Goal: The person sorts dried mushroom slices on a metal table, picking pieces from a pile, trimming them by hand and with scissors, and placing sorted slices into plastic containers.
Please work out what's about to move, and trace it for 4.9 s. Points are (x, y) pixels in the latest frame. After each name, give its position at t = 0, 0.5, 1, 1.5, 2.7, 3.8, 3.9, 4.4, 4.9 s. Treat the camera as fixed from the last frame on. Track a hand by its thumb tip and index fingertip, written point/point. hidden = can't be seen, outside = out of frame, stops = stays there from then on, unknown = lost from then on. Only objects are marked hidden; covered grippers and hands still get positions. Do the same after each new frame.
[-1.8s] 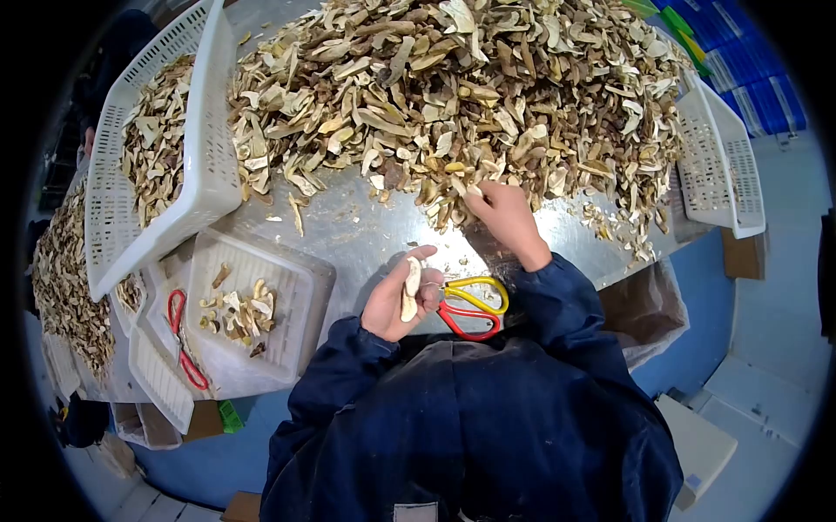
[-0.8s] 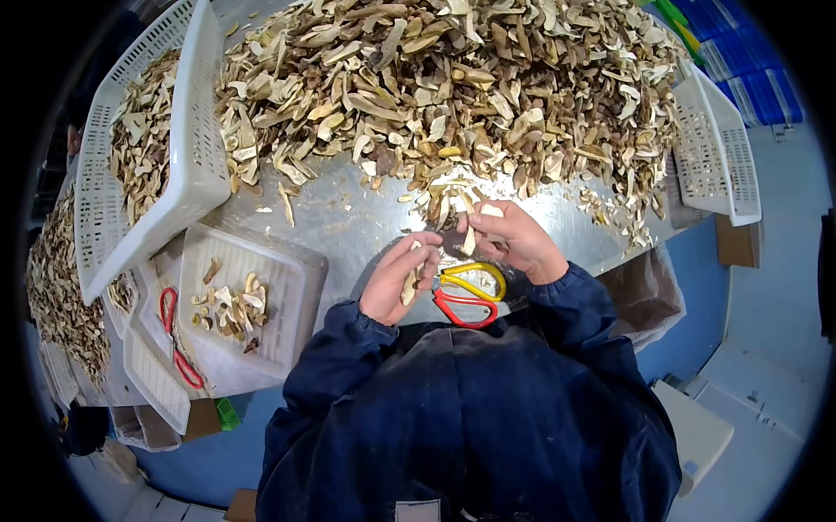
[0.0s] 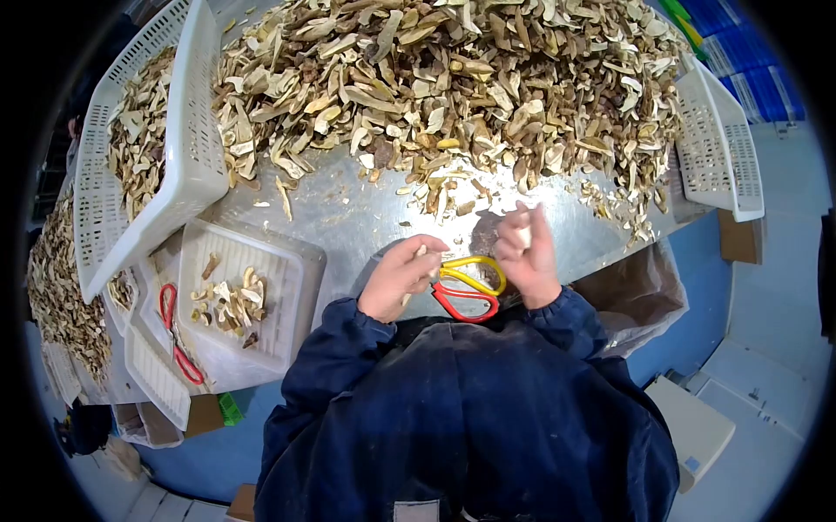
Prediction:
handful of dried mushroom slices: (418, 258) (403, 282) (419, 257) (259, 295) hidden hidden hidden hidden hidden
handful of dried mushroom slices: hidden hidden hidden hidden (477, 198) (412, 264) (415, 265) (411, 259) (410, 253)
left hand: (433, 262)/(441, 251) (408, 254)/(411, 252) (392, 224)/(424, 209) (256, 286)/(257, 272) (404, 242)/(425, 229) (407, 238)/(426, 226) (409, 239)/(431, 225) (398, 229)/(420, 213) (392, 229)/(411, 212)
right hand: (527, 205)/(514, 207) (442, 194)/(452, 189) (465, 187)/(435, 185) (471, 154)/(466, 155) (486, 178)/(465, 184) (482, 171)/(486, 176) (459, 181)/(479, 187) (441, 211)/(453, 208) (448, 216)/(457, 217)

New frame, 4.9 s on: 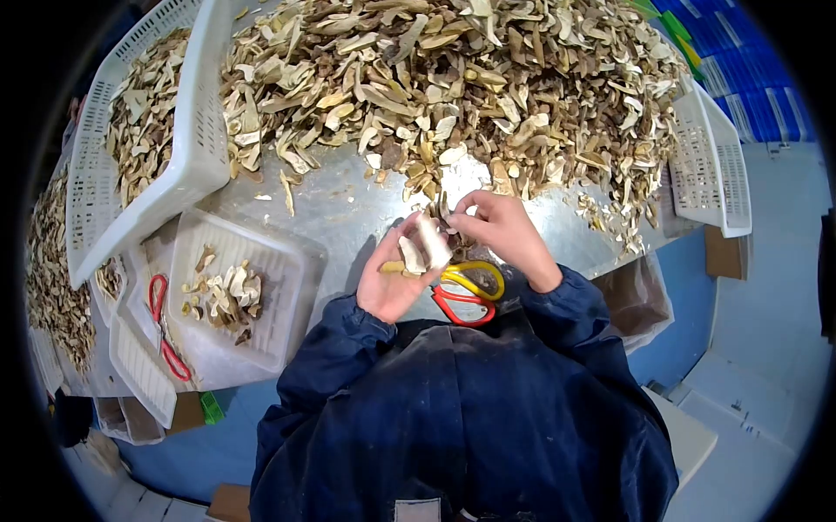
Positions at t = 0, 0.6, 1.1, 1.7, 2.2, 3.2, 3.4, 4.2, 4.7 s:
handful of dried mushroom slices: (417, 254) (416, 270) (420, 288) (402, 283) (423, 295) (420, 292) (416, 291) (410, 247) (406, 218)
broad tan mushroom slice: (502, 179) (502, 179) (502, 179) (502, 179) (502, 179) (492, 212) (496, 218) (544, 238) hidden
left hand: (400, 230)/(419, 214) (408, 244)/(423, 228) (436, 261)/(443, 251) (405, 257)/(415, 245) (424, 268)/(438, 264) (430, 263)/(436, 258) (423, 260)/(430, 259) (461, 222)/(461, 207) (426, 209)/(424, 204)
right hand: (456, 220)/(463, 222) (475, 221)/(481, 215) (464, 251)/(469, 265) (485, 240)/(485, 234) (483, 239)/(484, 234) (500, 216)/(503, 207) (515, 215)/(514, 210) (561, 245)/(552, 231) (530, 233)/(535, 217)

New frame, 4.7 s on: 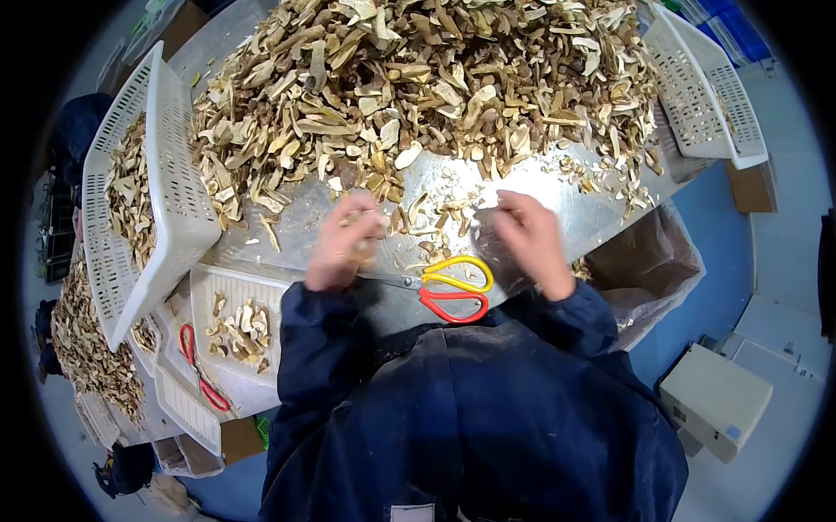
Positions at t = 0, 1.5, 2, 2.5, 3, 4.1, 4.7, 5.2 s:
handful of dried mushroom slices: (358, 235) (409, 270) (409, 275) (419, 274) (422, 281) (248, 338) (245, 338) hidden
small pale mushroom piece: hidden hidden hidden hidden hidden (428, 222) (412, 284) (457, 270)
left hand: (375, 221)/(373, 217) (402, 241)/(411, 238) (404, 243)/(414, 237) (403, 245)/(419, 237) (404, 257)/(427, 247) (222, 336)/(234, 315) (406, 292)/(401, 276) (446, 261)/(447, 261)
right hand: (495, 216)/(499, 198) (513, 179)/(489, 151) (498, 186)/(506, 179) (461, 221)/(466, 210) (476, 205)/(477, 198) (436, 225)/(432, 222) (426, 282)/(423, 279) (461, 271)/(459, 271)

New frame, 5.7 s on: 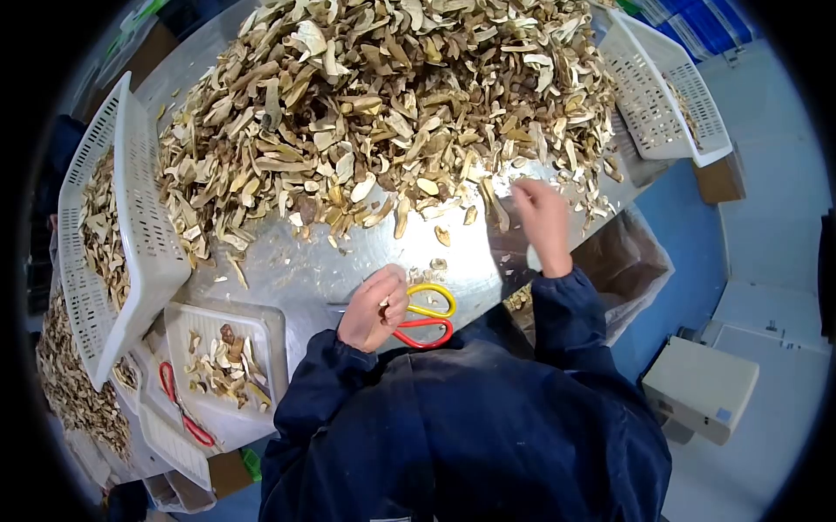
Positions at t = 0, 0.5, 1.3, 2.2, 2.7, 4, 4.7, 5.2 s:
handful of dried mushroom slices: hidden hidden hidden (436, 276) (411, 301) (382, 317) (377, 317) (379, 326)
small white mushroom slice: hidden (430, 257) (420, 303) hidden hidden hidden hidden hidden
left hand: (393, 279)/(399, 280) (425, 275)/(434, 267) (422, 304)/(420, 315) (416, 270)/(429, 263) (420, 302)/(416, 303) (385, 276)/(398, 262) (372, 279)/(389, 271) (375, 286)/(384, 285)
right hand: (516, 188)/(515, 185) (442, 246)/(442, 251) (433, 298)/(432, 304) (444, 276)/(433, 280) (418, 284)/(420, 297) (442, 216)/(441, 217) (415, 224)/(425, 220) (429, 201)/(438, 196)

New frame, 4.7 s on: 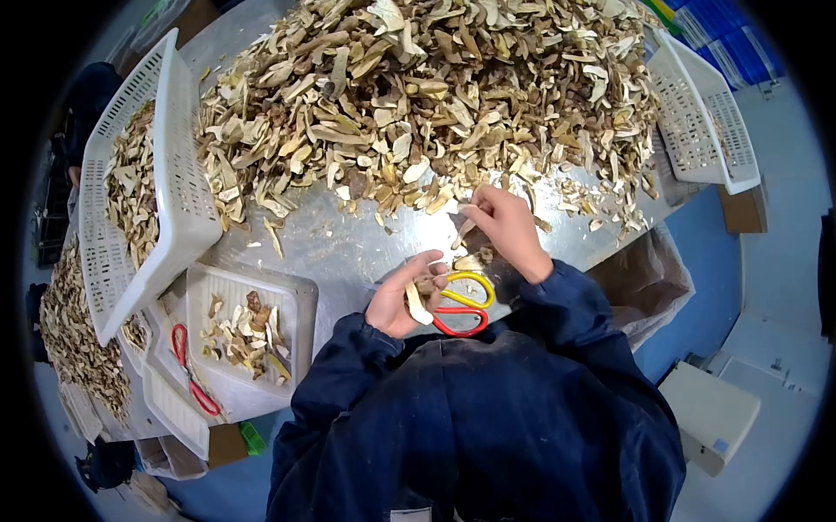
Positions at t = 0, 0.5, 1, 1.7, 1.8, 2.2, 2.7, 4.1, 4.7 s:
handful of dried mushroom slices: (419, 299) (421, 308) (421, 298) (402, 304) (399, 304) (402, 307) (406, 306) (395, 297) (414, 282)
left hand: (419, 261)/(437, 254) (422, 268)/(432, 268) (417, 263)/(427, 261) (403, 265)/(406, 269) (399, 266)/(402, 268) (400, 268)/(405, 266) (405, 268)/(412, 266) (394, 261)/(407, 255) (434, 278)/(430, 278)
right hand: (467, 212)/(477, 209) (482, 192)/(491, 188) (476, 185)/(483, 181) (463, 183)/(468, 174) (473, 178)/(476, 178) (453, 191)/(460, 189) (483, 180)/(488, 177) (444, 208)/(443, 212) (437, 264)/(444, 269)

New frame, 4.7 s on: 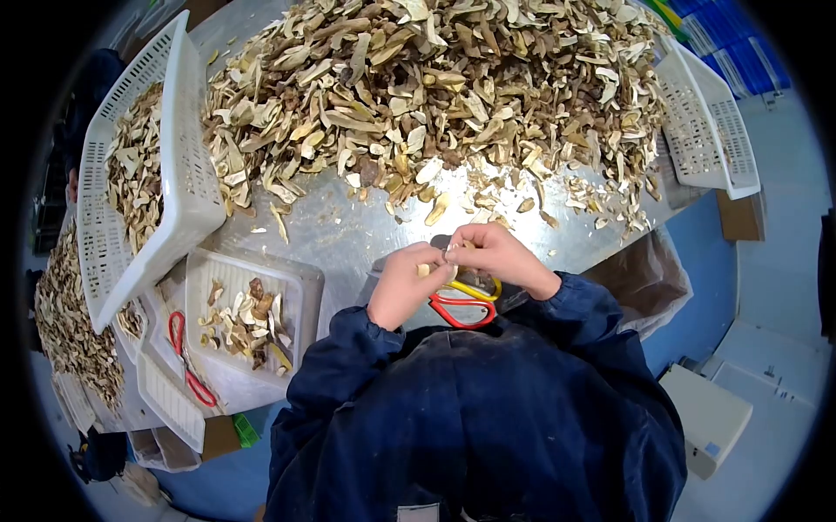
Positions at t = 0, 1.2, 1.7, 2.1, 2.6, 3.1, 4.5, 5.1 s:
handful of dried mushroom slices: (426, 271) (395, 297) (398, 284) (407, 283) (392, 295) (370, 298) (342, 314) (289, 316)
white oval mushroom slice: (428, 171) (425, 172) (411, 252) (434, 274) (407, 277) hidden hidden hidden
left hand: (446, 268)/(442, 267) (392, 262)/(401, 253) (404, 239)/(418, 235) (435, 270)/(434, 269) (407, 272)/(417, 269) (363, 261)/(371, 256) (320, 294)/(325, 277) (263, 304)/(263, 286)
right hand: (450, 253)/(456, 259) (443, 167)/(441, 169) (428, 248)/(417, 237) (433, 259)/(443, 262) (429, 250)/(433, 252) (416, 192)/(425, 193) (346, 222)/(336, 218) (356, 173)/(363, 159)

